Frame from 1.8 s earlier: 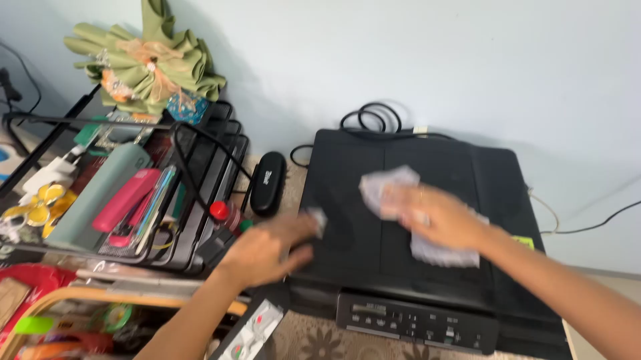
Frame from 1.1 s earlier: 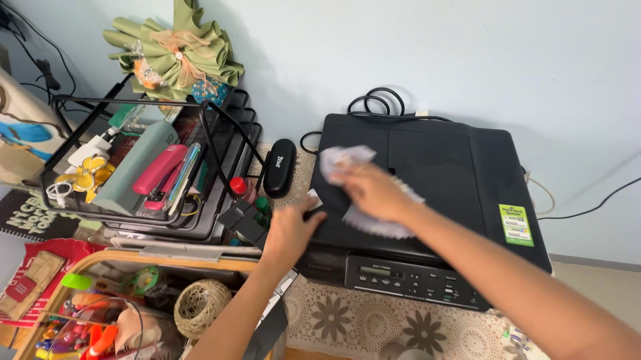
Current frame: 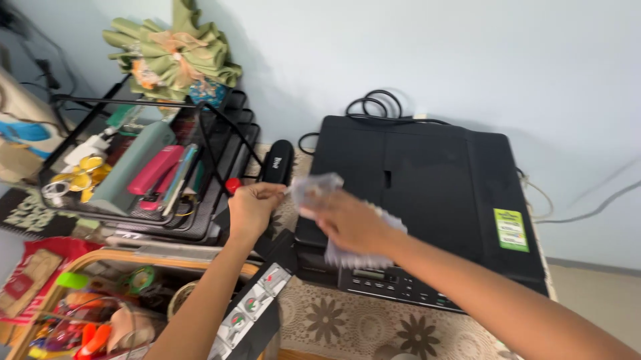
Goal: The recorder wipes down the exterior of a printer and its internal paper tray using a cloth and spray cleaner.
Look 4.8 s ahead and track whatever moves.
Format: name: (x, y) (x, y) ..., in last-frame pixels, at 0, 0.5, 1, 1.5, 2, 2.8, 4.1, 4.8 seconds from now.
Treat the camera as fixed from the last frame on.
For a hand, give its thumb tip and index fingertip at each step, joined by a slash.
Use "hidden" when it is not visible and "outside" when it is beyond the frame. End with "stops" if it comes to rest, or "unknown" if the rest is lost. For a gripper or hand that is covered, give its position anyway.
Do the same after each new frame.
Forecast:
lavender daisy-print cloth: (343, 222) (432, 205) (490, 227) (487, 224) (487, 224) (463, 217) (435, 206) (439, 198)
small white wipe: (287, 189) (349, 181) (424, 182) (437, 189) (439, 210) (375, 179) (368, 189) (394, 199)
left hand: (281, 194)/(282, 187) (340, 181)/(341, 175) (424, 202)/(421, 188) (432, 220)/(437, 196) (422, 227)/(432, 213) (384, 203)/(373, 181) (375, 217)/(376, 200) (396, 221)/(384, 189)
right hand: (321, 223)/(302, 206) (413, 208)/(408, 200) (475, 212)/(467, 191) (472, 213)/(464, 189) (472, 210)/(462, 188) (442, 206)/(425, 188) (412, 193)/(404, 174) (423, 178)/(415, 162)

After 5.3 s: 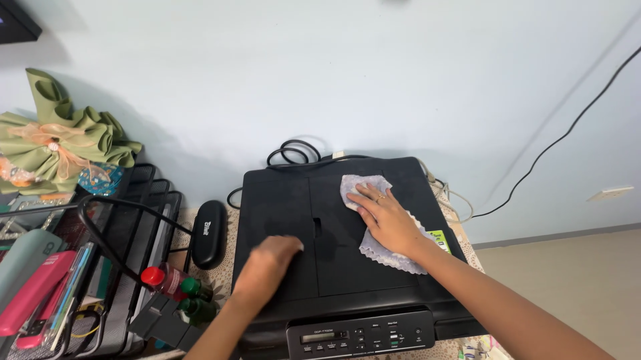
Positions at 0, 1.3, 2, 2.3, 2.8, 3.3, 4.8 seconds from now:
lavender daisy-print cloth: (384, 225) (362, 226) (390, 245) (306, 302) (433, 256) (435, 262) (470, 223)
small white wipe: (301, 247) (273, 244) (253, 247) (249, 247) (297, 266) (355, 224) (396, 178)
left hand: (297, 252)/(301, 244) (276, 259)/(270, 241) (248, 252)/(248, 242) (241, 252)/(242, 243) (291, 267)/(292, 256) (355, 236)/(345, 216) (400, 200)/(394, 173)
right hand: (360, 211)/(350, 196) (335, 224)/(318, 216) (367, 248)/(348, 237) (281, 330)/(257, 324) (427, 262)/(397, 228) (415, 257)/(396, 239) (475, 187)/(458, 177)

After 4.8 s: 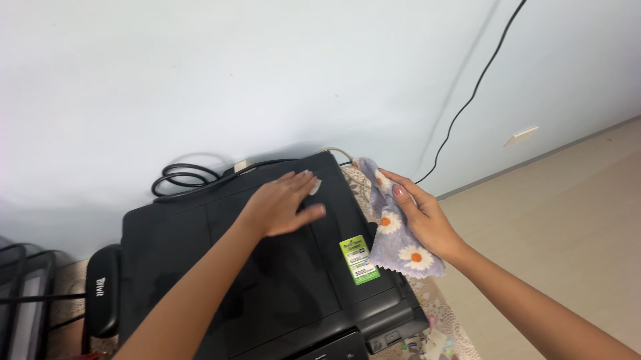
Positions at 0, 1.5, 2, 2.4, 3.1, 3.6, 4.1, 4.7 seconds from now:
lavender daisy-print cloth: (397, 228) (398, 232) (467, 264) (468, 278) outside outside (465, 166) (573, 169)
left hand: (322, 212)/(312, 179) (351, 284)/(364, 279) (424, 359)/(425, 358) (450, 326)/(422, 338) outside outside (498, 146)/(466, 140) (587, 143)/(576, 137)
right hand: (395, 188)/(379, 175) (390, 195)/(367, 182) (455, 228)/(417, 211) (463, 227)/(421, 266) outside (474, 303)/(479, 359) outside/(631, 225) outside

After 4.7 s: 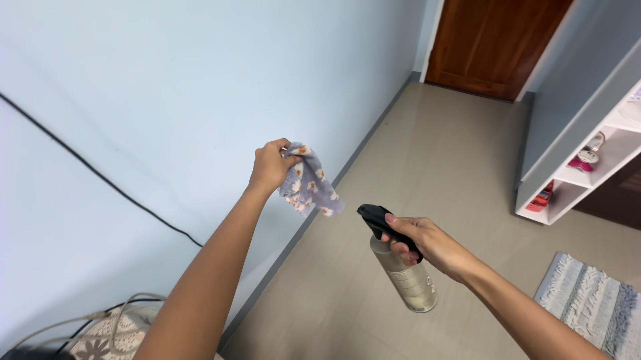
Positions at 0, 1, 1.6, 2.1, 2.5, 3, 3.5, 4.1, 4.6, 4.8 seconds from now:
lavender daisy-print cloth: (307, 183) (235, 269) outside outside outside (116, 348) (143, 310) (141, 319) outside (149, 342)
spray bottle with black trigger: (403, 266) outside outside outside outside stops
left hand: (300, 159)/(294, 155) (209, 250)/(197, 233) outside outside outside (65, 330)/(14, 317) (25, 341)/(35, 339) (78, 292)/(112, 282) outside outside
right hand: (388, 214)/(387, 243) outside outside outside outside (17, 327)/(18, 350) (83, 297)/(105, 304) (91, 318)/(81, 275) outside/(84, 330) (91, 337)/(116, 337)

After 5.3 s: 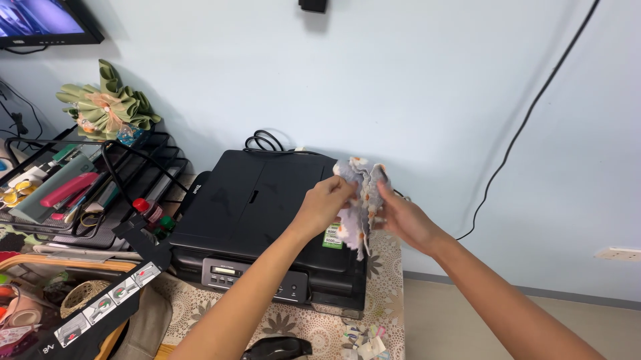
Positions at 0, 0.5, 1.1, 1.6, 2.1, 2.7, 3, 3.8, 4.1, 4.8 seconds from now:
lavender daisy-print cloth: (360, 202) (292, 230) (237, 219) (224, 202) (313, 174) (358, 191) (284, 217) (318, 251) (326, 259) (368, 214)
left hand: (357, 184)/(350, 200) (234, 183)/(237, 196) (183, 189)/(190, 197) (182, 185)/(192, 191) (206, 183)/(213, 191) (216, 186)/(224, 193) (226, 183)/(233, 189) (243, 199)/(248, 205) (273, 215)/(282, 213) (255, 276)/(281, 262)
right hand: (381, 182)/(356, 194) (280, 248)/(282, 234) (228, 236)/(215, 224) (206, 217)/(201, 210) (302, 184)/(303, 180) (356, 209)/(343, 191) (282, 231)/(275, 218) (322, 280)/(289, 266) (346, 286)/(321, 259) (370, 230)/(380, 230)

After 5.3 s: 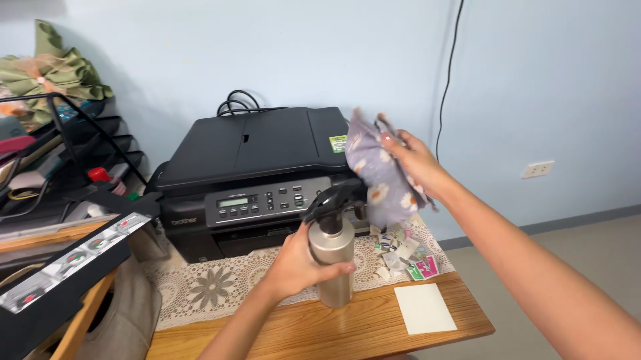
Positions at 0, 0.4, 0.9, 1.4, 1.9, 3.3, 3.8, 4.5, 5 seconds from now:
lavender daisy-print cloth: (383, 172) (356, 182) (319, 206) (348, 209) (362, 196) (390, 196) (392, 191) (377, 189) (403, 201)
spray bottle with black trigger: (333, 255) (263, 262) (194, 274) (178, 259) stops
left hand: (354, 270)/(334, 212) (286, 265)/(251, 227) (222, 262)/(171, 244) (250, 271)/(228, 293) (291, 181)/(283, 182) (286, 181)/(285, 171) (286, 180)/(280, 181) (284, 181)/(279, 184) (280, 176)/(284, 167)
right hand: (385, 136)/(382, 141) (359, 148)/(348, 155) (305, 179)/(304, 180) (331, 185)/(334, 167) (338, 186)/(352, 176) (366, 196)/(354, 178) (385, 190)/(376, 171) (361, 194)/(338, 178) (390, 205)/(368, 197)

